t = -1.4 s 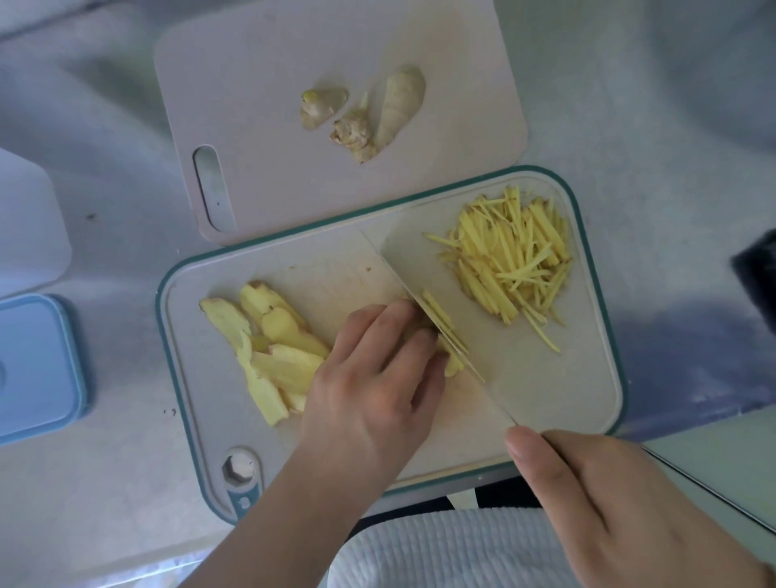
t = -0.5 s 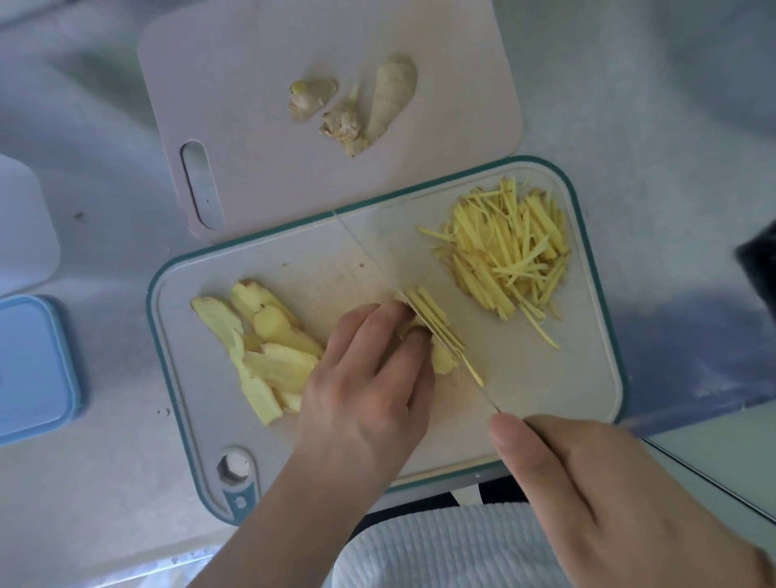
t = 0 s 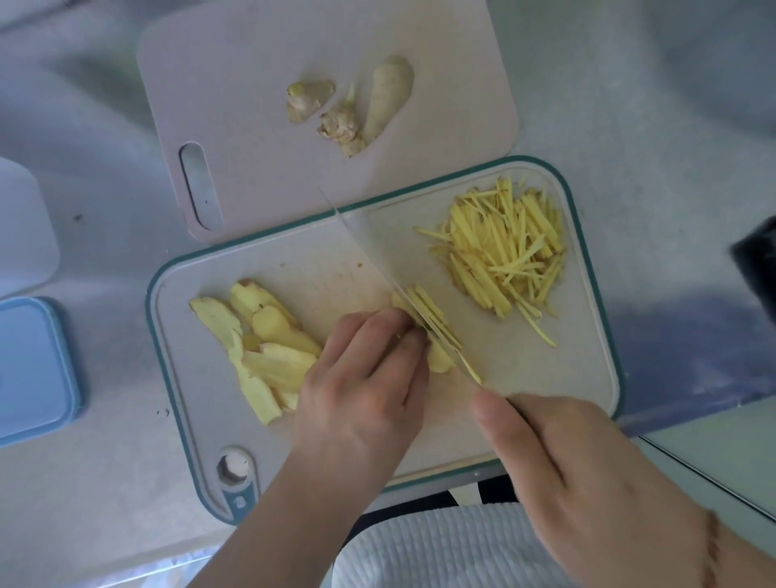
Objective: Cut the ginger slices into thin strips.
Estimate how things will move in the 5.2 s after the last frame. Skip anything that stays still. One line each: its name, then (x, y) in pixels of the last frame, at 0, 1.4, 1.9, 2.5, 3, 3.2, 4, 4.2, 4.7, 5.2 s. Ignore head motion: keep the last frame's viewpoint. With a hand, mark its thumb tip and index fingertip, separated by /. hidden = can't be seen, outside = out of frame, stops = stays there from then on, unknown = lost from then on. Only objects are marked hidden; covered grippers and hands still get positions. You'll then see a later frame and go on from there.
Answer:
steel kitchen knife: (418, 318) (409, 322) (417, 334) (416, 348) (399, 332) (415, 360) (387, 324) (427, 377) (489, 317) (583, 291)
first bunch of ginger slices: (430, 333) (429, 336) (432, 337) (424, 336) (421, 335) (420, 338) (418, 341) (418, 344) (444, 360) (455, 370)
left hand: (402, 331)/(410, 332) (377, 337)/(403, 341) (363, 354)/(399, 339) (366, 351)/(396, 344) (378, 347)/(396, 345) (371, 342)/(393, 343) (368, 342)/(390, 346) (367, 339)/(389, 344) (390, 341)/(420, 330) (396, 333)/(432, 315)
right hand: (489, 385)/(501, 469) (476, 403)/(528, 479) (478, 426)/(515, 500) (479, 450)/(513, 495) (458, 435)/(486, 484) (483, 488)/(478, 503) (446, 402)/(498, 479) (495, 464)/(509, 517) (571, 411)/(603, 476) (716, 406)/(714, 499)

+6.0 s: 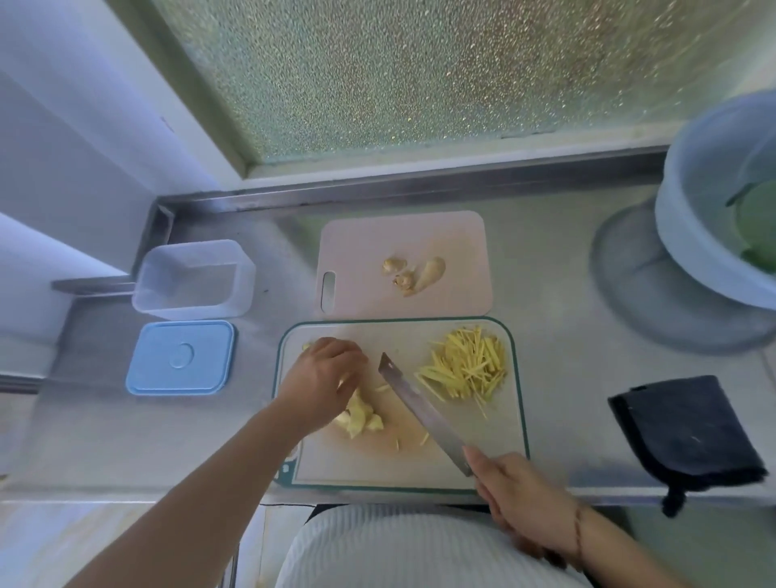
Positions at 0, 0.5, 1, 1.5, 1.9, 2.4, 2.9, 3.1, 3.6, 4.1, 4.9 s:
steel kitchen knife: (433, 422) (443, 372) (430, 377) (437, 398) (444, 409) (439, 399) (451, 403) (451, 404) (451, 396) (441, 395) (416, 382)
second bunch of ginger slices: hidden hidden (339, 377) (383, 373) (393, 391) (393, 391) (398, 386) (403, 384) (399, 373) (405, 395) (412, 399)
left hand: (356, 375)/(363, 366) (352, 413)/(365, 378) (341, 386)/(345, 377) (371, 370)/(376, 343) (335, 382)/(355, 370) (342, 364)/(345, 360) (388, 379)/(393, 367) (392, 381)/(398, 364) (404, 363)/(389, 337) (393, 389)/(388, 359) (397, 413)/(413, 395)
right hand: (463, 445)/(500, 500) (470, 390)/(498, 438) (458, 398)/(482, 448) (462, 424)/(484, 479) (473, 439)/(494, 503) (466, 431)/(486, 492) (476, 436)/(494, 497) (476, 436)/(494, 497) (478, 426)/(500, 491) (467, 417)/(497, 473) (438, 412)/(470, 467)

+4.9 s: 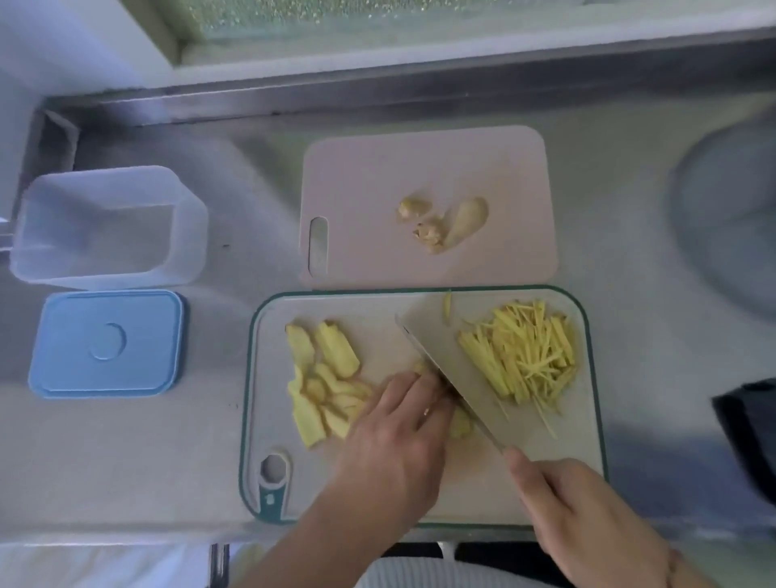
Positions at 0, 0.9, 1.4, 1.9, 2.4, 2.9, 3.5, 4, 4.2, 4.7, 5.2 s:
steel kitchen knife: (461, 390) hidden hidden hidden (429, 367) (431, 372) (457, 410) (448, 402) (433, 378) (453, 403) (453, 408)

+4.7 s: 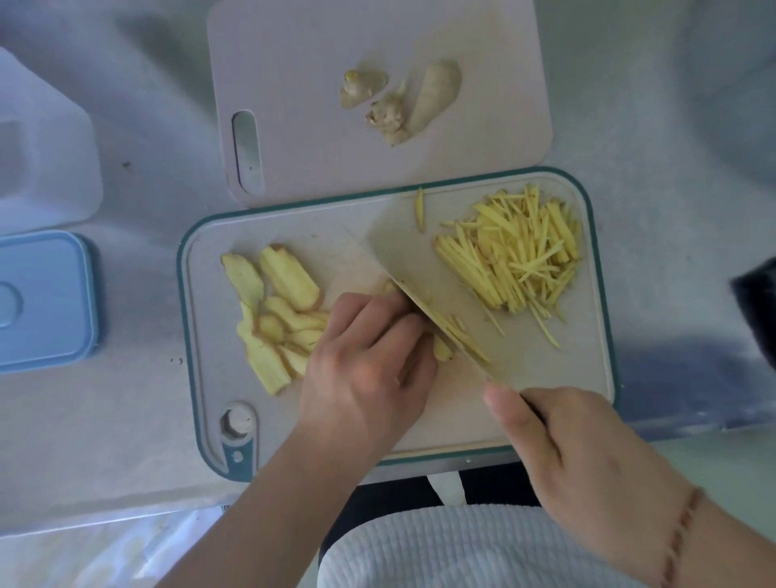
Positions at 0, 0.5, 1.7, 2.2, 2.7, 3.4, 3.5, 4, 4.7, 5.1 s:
steel kitchen knife: (434, 319) (434, 325) (415, 293) (427, 328) (392, 297) (398, 304) (374, 283) (378, 294) stops
second bunch of ginger slices: (428, 321) (427, 323) (423, 326) (419, 325) (417, 324) (412, 319) (405, 313) (410, 321) stops
left hand: (405, 319)/(414, 321) (406, 320)/(409, 328) (403, 321)/(405, 325) (398, 320)/(406, 323) (394, 313)/(404, 320) (383, 317)/(399, 323) (373, 323)/(394, 327) (352, 320)/(395, 323) (356, 316)/(392, 326) (349, 326)/(389, 333)
right hand: (491, 370)/(547, 452) (505, 413)/(514, 469) (475, 343)/(537, 420) (496, 409)/(548, 464) (456, 357)/(526, 436) (452, 366)/(517, 449) (424, 342)/(485, 416) (442, 356)/(502, 438) (427, 362)/(488, 435) (424, 371)/(491, 439)

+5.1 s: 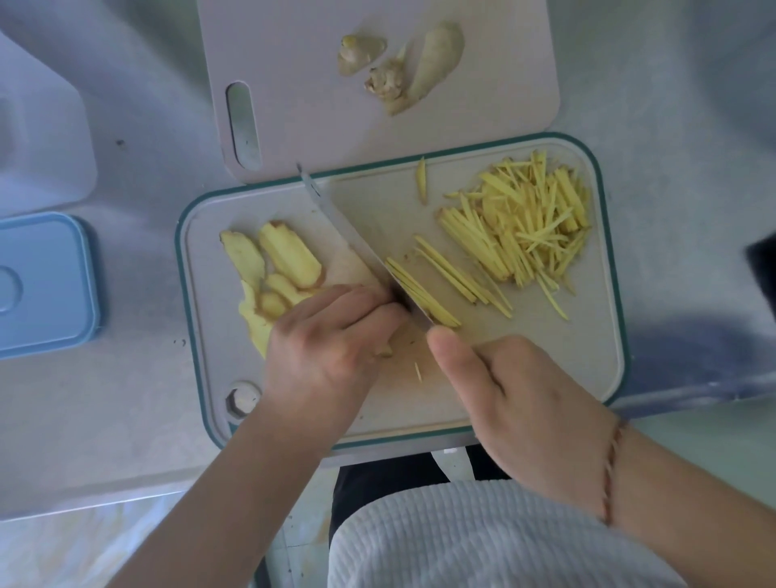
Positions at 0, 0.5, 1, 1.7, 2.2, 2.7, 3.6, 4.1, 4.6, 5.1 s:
steel kitchen knife: (377, 265) (377, 265) (406, 313) (448, 355) (514, 296) (444, 304) (433, 331) (430, 354) (481, 353) (513, 342)
second bunch of ginger slices: (418, 295) (414, 292) (414, 292) (431, 289) (491, 230) (475, 234) stops
third bunch of ginger slices: (291, 255) (291, 255) (291, 255) (291, 255) (291, 255) (289, 252) (292, 252) (297, 250) (400, 290) (411, 298)
left hand: (353, 302)/(394, 309) (353, 311)/(391, 311) (342, 314)/(379, 310) (338, 324)/(352, 326) (380, 353)/(373, 309) (238, 272)/(251, 230) (257, 237)/(272, 239) (273, 250)/(302, 218) (381, 271)/(403, 261) (397, 351)/(380, 325)
right hand: (431, 340)/(500, 409) (428, 342)/(493, 411) (475, 401)/(528, 454) (520, 404)/(581, 481) (573, 324)/(649, 421) (506, 343)/(581, 434) (479, 381)/(537, 496) (477, 413)/(528, 512) (532, 406)/(592, 520) (575, 375)/(642, 470)

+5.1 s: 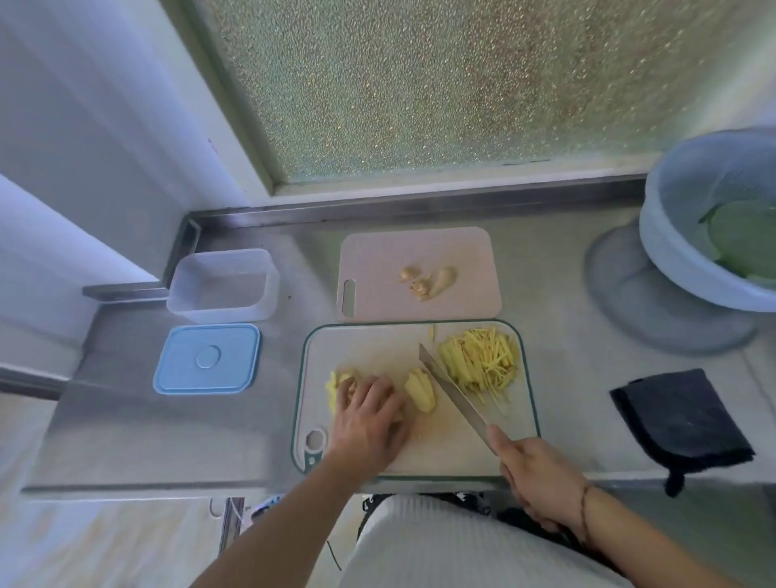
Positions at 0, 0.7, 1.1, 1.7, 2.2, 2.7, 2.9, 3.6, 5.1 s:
steel kitchen knife: (461, 402) (439, 393) (433, 390) (431, 386) (425, 379) (425, 389) (425, 393) (420, 384) (405, 372)
left hand: (409, 419)/(401, 405) (412, 398)/(408, 386) (418, 403)/(419, 393) (416, 403)/(414, 393) (415, 405)/(417, 390) (415, 399)/(417, 394) (413, 400)/(413, 394) (410, 397)/(411, 397) (404, 396)/(407, 404)
right hand: (487, 420)/(519, 473) (459, 426)/(485, 479) (455, 417)/(485, 465) (454, 414)/(479, 469) (445, 407)/(477, 450) unknown

